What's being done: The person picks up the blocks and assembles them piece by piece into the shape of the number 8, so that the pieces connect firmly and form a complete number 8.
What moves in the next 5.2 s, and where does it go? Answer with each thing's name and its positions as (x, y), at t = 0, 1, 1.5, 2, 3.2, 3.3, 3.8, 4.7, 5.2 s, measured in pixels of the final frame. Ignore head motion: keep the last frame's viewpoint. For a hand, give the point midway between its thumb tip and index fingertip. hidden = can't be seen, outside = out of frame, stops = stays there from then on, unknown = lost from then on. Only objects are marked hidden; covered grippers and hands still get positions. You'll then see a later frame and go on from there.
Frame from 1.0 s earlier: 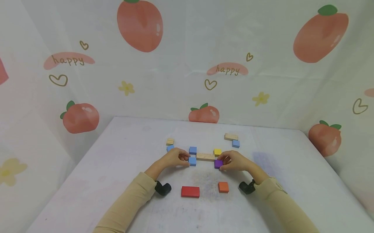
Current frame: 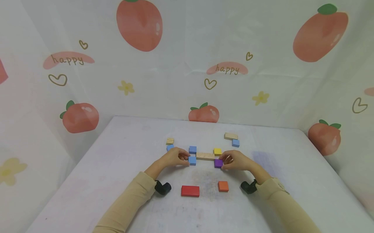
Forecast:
orange square block: (223, 186) (223, 186) (223, 186) (223, 186) (222, 180) (222, 179) (219, 174) (219, 171) (218, 171)
right hand: (220, 166) (225, 175) (226, 184) (224, 188) (223, 183) (223, 182) (221, 178) stops

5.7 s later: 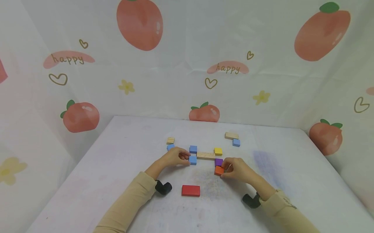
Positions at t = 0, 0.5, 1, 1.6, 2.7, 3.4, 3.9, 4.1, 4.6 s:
blue square block: (171, 147) (171, 147) (171, 147) (172, 148) (172, 148) (171, 148) (177, 150) (180, 152) (185, 159)
left hand: (188, 162) (188, 161) (182, 155) (168, 148) (167, 149) (167, 150) (172, 152) (174, 155) (180, 162)

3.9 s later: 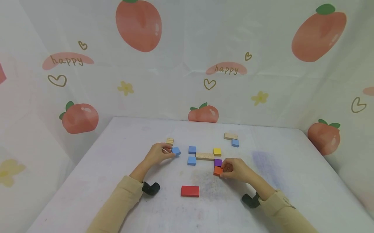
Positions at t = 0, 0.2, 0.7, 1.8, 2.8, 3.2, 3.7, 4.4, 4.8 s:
blue square block: (176, 151) (179, 153) (184, 160) (193, 169) stops
left hand: (171, 153) (174, 156) (179, 163) (188, 172) stops

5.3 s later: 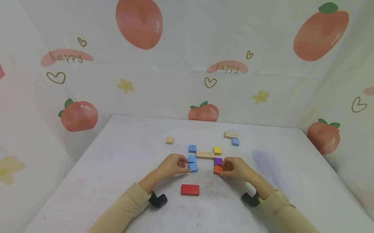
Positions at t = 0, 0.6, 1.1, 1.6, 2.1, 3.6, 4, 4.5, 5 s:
red rectangular block: (190, 190) (190, 190) (190, 190) (191, 190) (191, 189) (204, 176) (205, 174) stops
left hand: (187, 170) (187, 182) (186, 189) (185, 193) (186, 192) (200, 179) (201, 177) stops

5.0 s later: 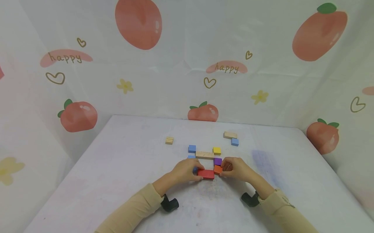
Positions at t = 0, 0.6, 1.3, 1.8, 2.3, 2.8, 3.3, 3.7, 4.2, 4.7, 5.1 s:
left hand: (202, 177) (202, 178) (202, 177) (202, 177) (202, 175) (194, 166) (187, 159) stops
right hand: (220, 173) (220, 173) (220, 173) (220, 173) (220, 173) (220, 173) (224, 164) (231, 153) (237, 145) stops

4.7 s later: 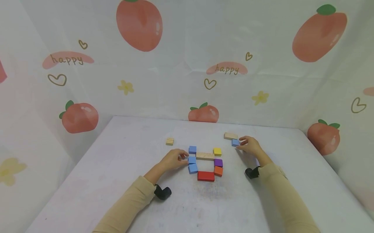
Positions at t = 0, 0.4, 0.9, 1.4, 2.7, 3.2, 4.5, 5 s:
blue square block: (236, 143) (235, 143) (235, 143) (235, 143) (226, 142) (221, 142) (216, 144) (216, 144)
right hand: (237, 145) (238, 145) (237, 145) (237, 145) (227, 143) (223, 144) (218, 145) (217, 145)

